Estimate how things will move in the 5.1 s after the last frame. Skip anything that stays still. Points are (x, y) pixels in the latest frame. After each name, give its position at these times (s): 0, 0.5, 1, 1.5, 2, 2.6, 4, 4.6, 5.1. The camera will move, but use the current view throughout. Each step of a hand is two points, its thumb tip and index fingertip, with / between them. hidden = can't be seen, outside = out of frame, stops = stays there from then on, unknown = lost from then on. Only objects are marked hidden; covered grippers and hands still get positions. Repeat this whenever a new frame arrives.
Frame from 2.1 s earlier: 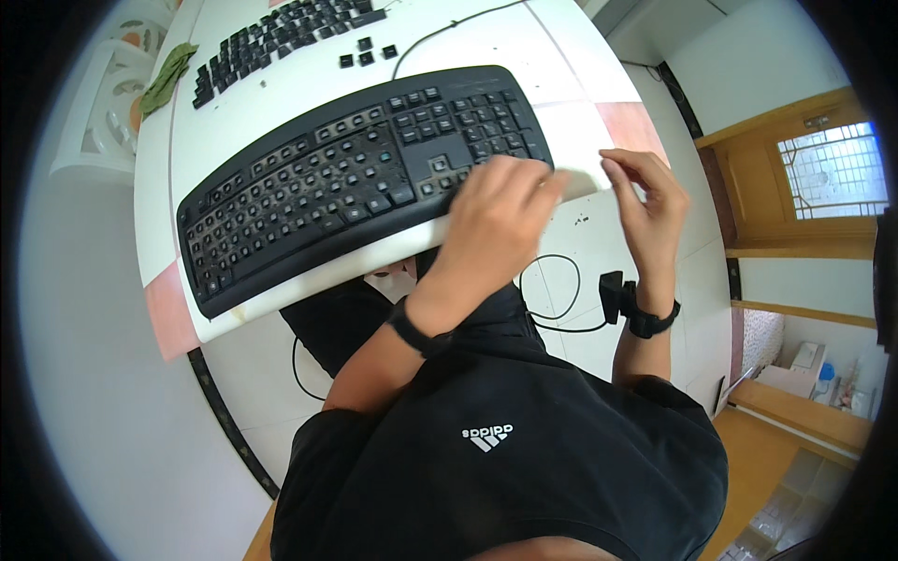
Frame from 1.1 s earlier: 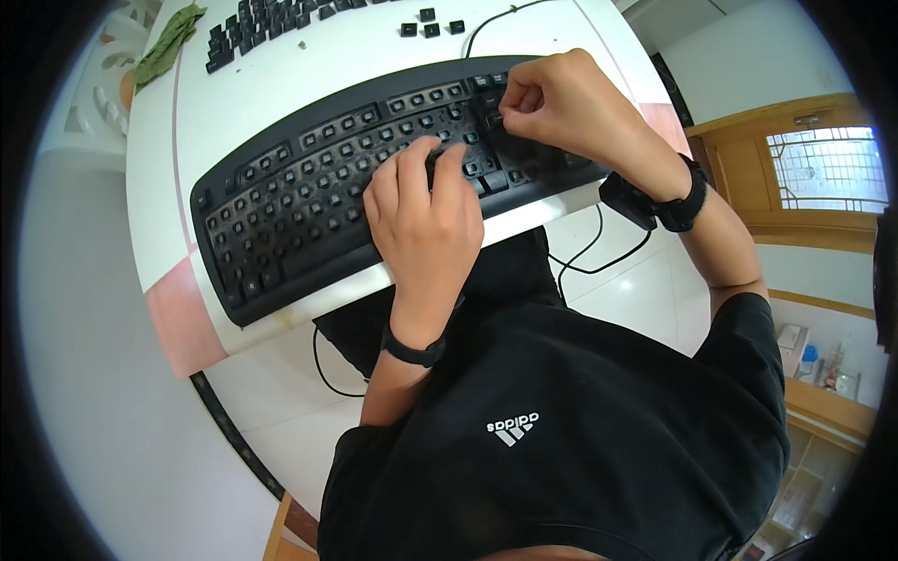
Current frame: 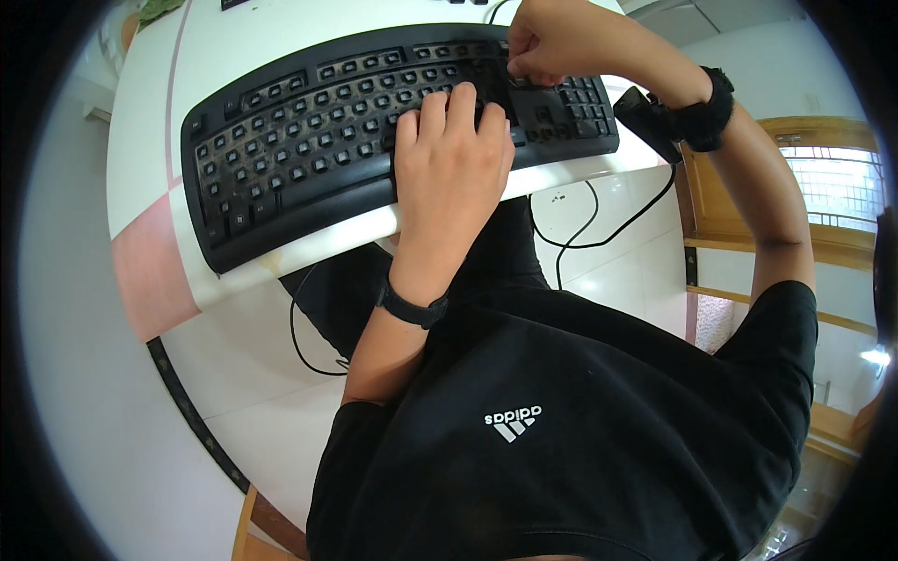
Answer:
thin bent metal wire: hidden (494, 70) (528, 49) (529, 29) (533, 62) hidden hidden hidden hidden
left hand: (493, 129)/(486, 116) (502, 104)/(489, 91) (513, 98)/(502, 96) (146, 146)/(120, 123) (451, 117)/(456, 92) (444, 119)/(450, 97) (469, 119)/(469, 99) (533, 139)/(534, 107) (537, 123)/(534, 84)
right hand: (527, 64)/(532, 63) (509, 56)/(517, 57) (536, 60)/(546, 52) (551, 43)/(544, 45) (552, 67)/(550, 58) (563, 62)/(564, 61) (521, 64)/(540, 80) (520, 61)/(529, 83) (516, 63)/(543, 80)

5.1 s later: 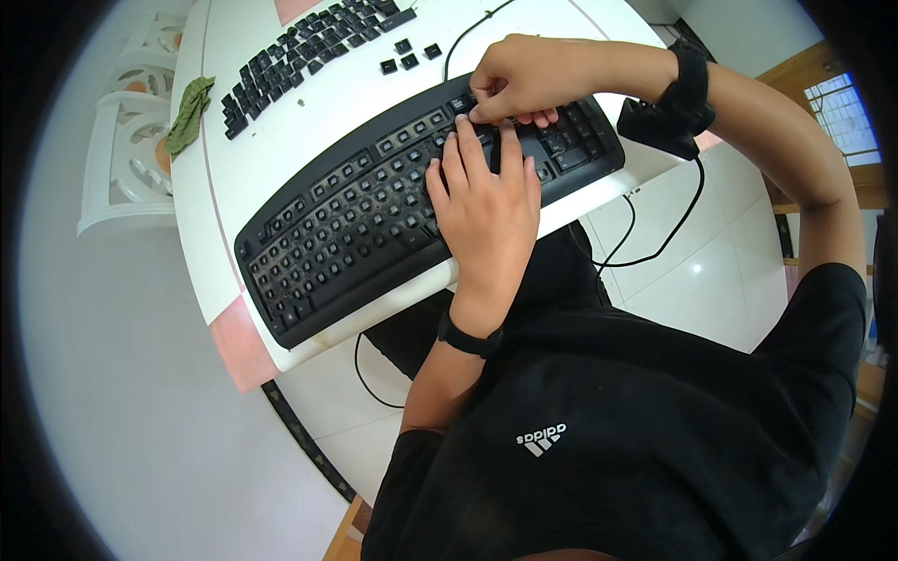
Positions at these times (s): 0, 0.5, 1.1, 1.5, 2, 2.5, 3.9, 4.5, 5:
left hand: (524, 162)/(505, 125) (527, 163)/(503, 125) (535, 166)/(504, 125) (536, 162)/(505, 127) (538, 166)/(506, 128) (537, 167)/(504, 131) (538, 174)/(505, 145) (535, 176)/(506, 140) (537, 184)/(508, 149)
right hand: (475, 114)/(512, 117) (499, 122)/(527, 112) (503, 124)/(540, 123) (514, 122)/(534, 120) (521, 120)/(539, 118) (515, 116)/(538, 122) (521, 134)/(530, 122) (534, 131)/(531, 117) (515, 134)/(530, 114)

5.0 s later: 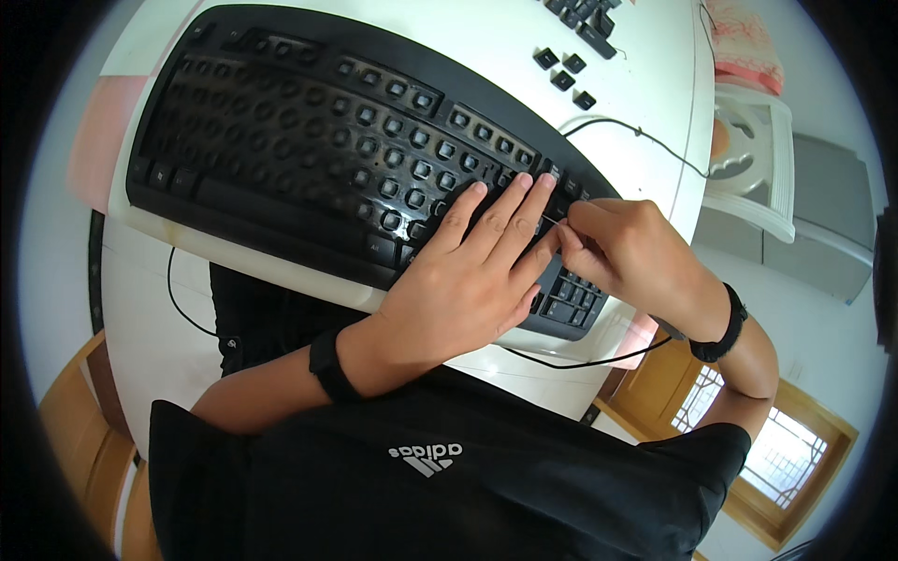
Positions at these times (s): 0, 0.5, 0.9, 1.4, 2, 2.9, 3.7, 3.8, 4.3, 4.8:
thin bent metal wire: (553, 222) (557, 222) (560, 238) (552, 231) (544, 251) (535, 237) (545, 224) (544, 221) hidden hidden
left hand: (524, 286)/(538, 238) (524, 284)/(548, 235) (514, 282)/(539, 241) (509, 279)/(535, 240) (502, 267)/(529, 236) (480, 268)/(518, 241) (496, 268)/(532, 238) (499, 269)/(533, 238) (503, 273)/(538, 242) (524, 272)/(556, 237)
right hand: (562, 242)/(588, 242) (571, 242)/(593, 247) (570, 268)/(588, 265) (567, 249)/(583, 264) (629, 335)/(624, 325) (548, 247)/(555, 255) (550, 247)/(565, 248) (554, 246)/(570, 244) (577, 225)/(583, 142) (565, 221)/(582, 143)

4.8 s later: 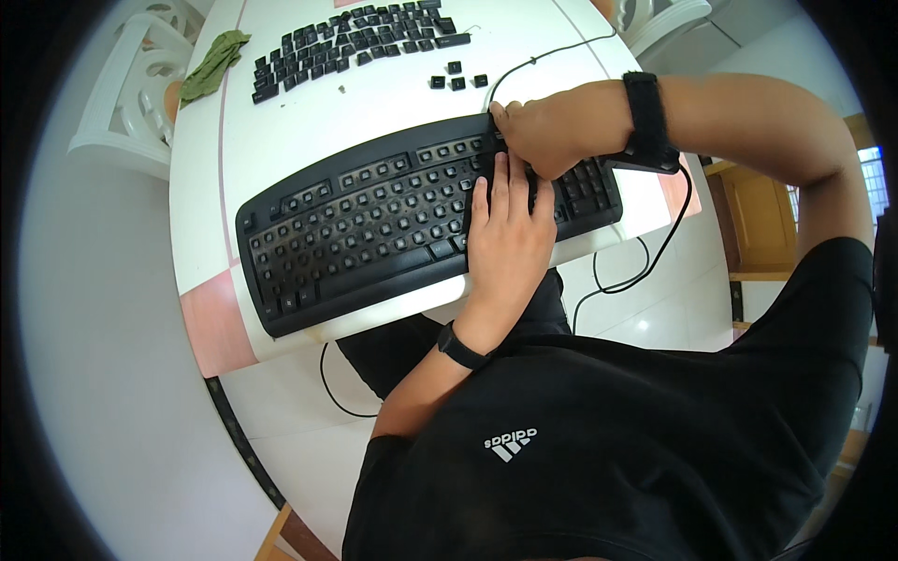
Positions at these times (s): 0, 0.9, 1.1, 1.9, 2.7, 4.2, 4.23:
thin bent metal wire: hidden hidden hidden (594, 161) (581, 157) (512, 216) (518, 216)
left hand: (543, 208)/(538, 171) (558, 198)/(540, 151) (560, 200)/(542, 154) (545, 197)/(534, 151) (480, 216)/(485, 175) (506, 223)/(501, 211) (505, 225)/(498, 208)
right hand: (539, 158)/(507, 106) (554, 154)/(504, 105) (561, 155)/(516, 108) (658, 90)/(619, 68) (582, 163)/(590, 162) (553, 204)/(547, 187) (561, 201)/(556, 184)

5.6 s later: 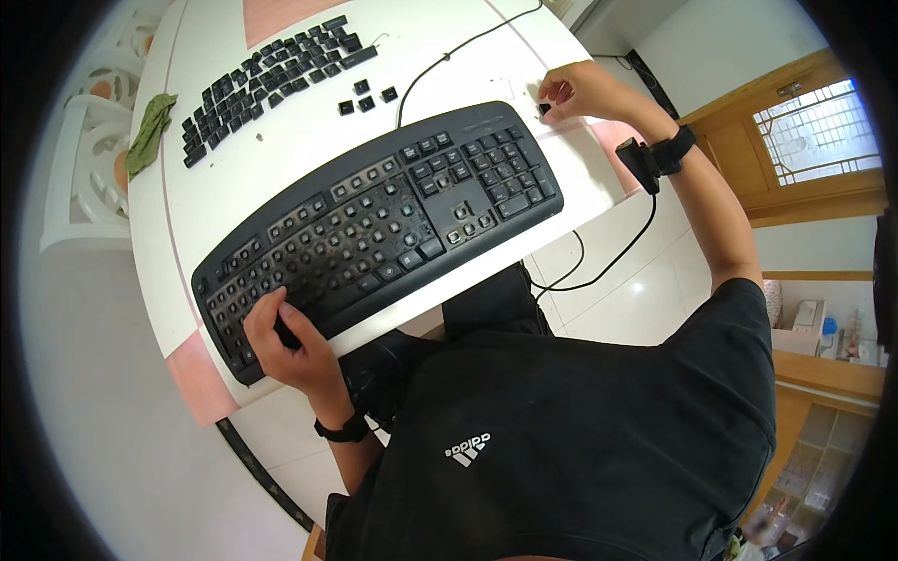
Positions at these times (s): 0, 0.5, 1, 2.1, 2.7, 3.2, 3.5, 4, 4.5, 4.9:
thin bent metal wire: (508, 87) (508, 87) (508, 87) (495, 81) (514, 43) (552, 178) (539, 187) stops
left hand: (278, 307)/(279, 291) (275, 308)/(277, 293) (276, 307)/(278, 292) (280, 302)/(280, 289) (290, 298)/(292, 283) (486, 246)/(500, 227) (481, 243)/(496, 222) stops
right hand: (549, 112)/(547, 95) (556, 98)/(551, 88) (531, 92)/(529, 84) (510, 87)/(505, 82) (534, 68)/(530, 58) (568, 184)/(569, 172) (556, 189)/(557, 177) (551, 188)/(550, 176) (557, 191)/(552, 177) (561, 189)/(554, 179)

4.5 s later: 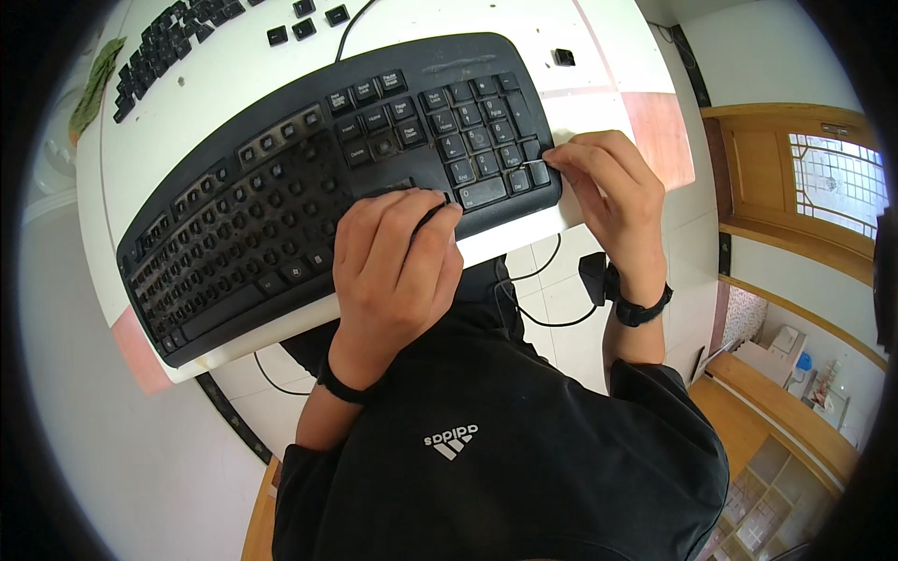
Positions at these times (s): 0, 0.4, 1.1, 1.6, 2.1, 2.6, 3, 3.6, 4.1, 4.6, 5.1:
thin bent metal wire: (533, 163) (533, 165) (553, 174) (478, 164) (456, 169) (465, 165) (458, 166) hidden hidden hidden hidden
left hand: (434, 233)/(449, 210) (433, 231)/(449, 208) (431, 229)/(448, 209) (434, 229)/(446, 209) (440, 223)/(449, 205) (441, 218)/(447, 200) (443, 217)/(447, 200) (463, 224)/(459, 208) (463, 222)/(461, 206) (455, 216)/(454, 203) (450, 215)/(450, 203)
right hand: (560, 172)/(557, 153) (566, 170)/(559, 157) (572, 170)/(574, 161) (508, 164)/(512, 153) (496, 154)/(486, 145) (493, 158)/(483, 144) (484, 154)/(485, 139) (492, 139)/(500, 132) (500, 131)/(500, 123) (478, 155)/(490, 141) (476, 160)/(483, 149)

